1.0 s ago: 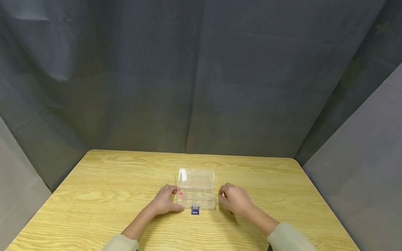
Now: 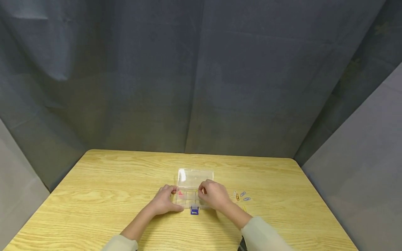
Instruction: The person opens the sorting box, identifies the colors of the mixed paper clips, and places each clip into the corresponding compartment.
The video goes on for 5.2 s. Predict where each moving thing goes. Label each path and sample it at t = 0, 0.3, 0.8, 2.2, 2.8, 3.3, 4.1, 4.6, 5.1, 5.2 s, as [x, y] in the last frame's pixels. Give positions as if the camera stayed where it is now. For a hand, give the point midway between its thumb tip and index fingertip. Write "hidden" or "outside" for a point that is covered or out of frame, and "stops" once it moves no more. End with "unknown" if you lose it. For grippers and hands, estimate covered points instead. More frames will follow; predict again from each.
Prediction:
yellow paper clip: [202, 192] [196, 191] [191, 193] stops
yellow paper clip: [245, 208] [245, 208] [245, 208] [245, 208] [245, 208] [245, 208] [244, 207] [244, 206] [240, 203] [239, 202]
right hand: [206, 190] [203, 190] [200, 190] [231, 197] [247, 204] [252, 208] [247, 208] [248, 206] [243, 202] [242, 201]

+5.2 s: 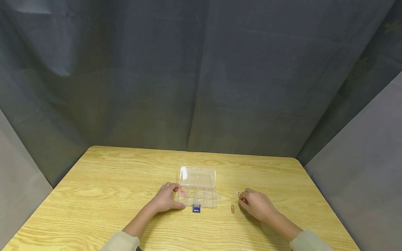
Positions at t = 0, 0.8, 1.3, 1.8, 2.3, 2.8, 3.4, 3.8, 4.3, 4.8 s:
yellow paper clip: [241, 201] [234, 196] [230, 194] [226, 191] [220, 191] [213, 190] [204, 190] [196, 191] stops
right hand: [244, 200] [235, 196] [231, 194] [227, 191] [221, 191] [214, 190] [207, 190] [202, 190] [200, 187] [199, 187]

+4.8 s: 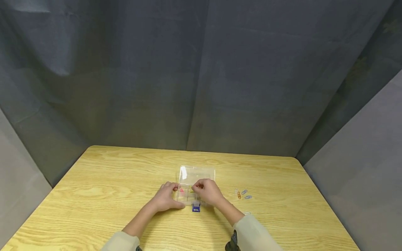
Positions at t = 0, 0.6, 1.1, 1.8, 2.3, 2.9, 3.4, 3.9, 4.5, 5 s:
right hand: [199, 186] [200, 186] [206, 185] [221, 183] [231, 185] [240, 188] [247, 191] [254, 193] stops

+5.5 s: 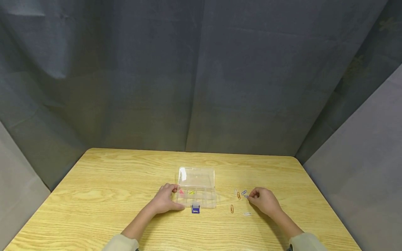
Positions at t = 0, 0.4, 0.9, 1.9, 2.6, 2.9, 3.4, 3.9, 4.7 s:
blue paper clip: [247, 197] [247, 197] [245, 196] [235, 194] [229, 194] [227, 193] [221, 191] [210, 188] [199, 195]
right hand: [254, 196] [253, 195] [252, 195] [242, 193] [237, 193] [234, 193] [228, 190] [218, 188] [211, 188]

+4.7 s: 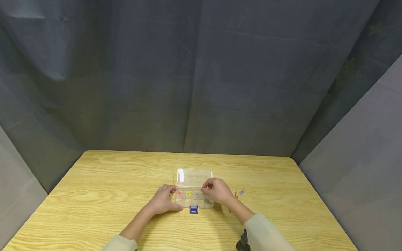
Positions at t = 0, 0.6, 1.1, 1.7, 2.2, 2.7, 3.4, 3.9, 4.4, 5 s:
blue paper clip: [241, 192] hidden hidden [241, 192] [240, 191] [240, 189] [230, 188] [220, 187] [209, 188] [201, 189]
right hand: [209, 188] [228, 186] [243, 190] [246, 190] [246, 192] [247, 188] [236, 188] [226, 187] [215, 186] [207, 187]

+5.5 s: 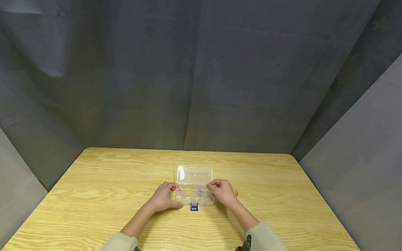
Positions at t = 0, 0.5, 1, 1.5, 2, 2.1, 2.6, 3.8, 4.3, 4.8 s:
red paper clip: [237, 192] [237, 192] [237, 192] [237, 192] [235, 192] [235, 192] [235, 189] [214, 186] [209, 185] [208, 188]
right hand: [213, 184] [226, 186] [239, 189] [242, 193] [241, 193] [241, 194] [242, 189] [222, 186] [217, 186] [215, 186]

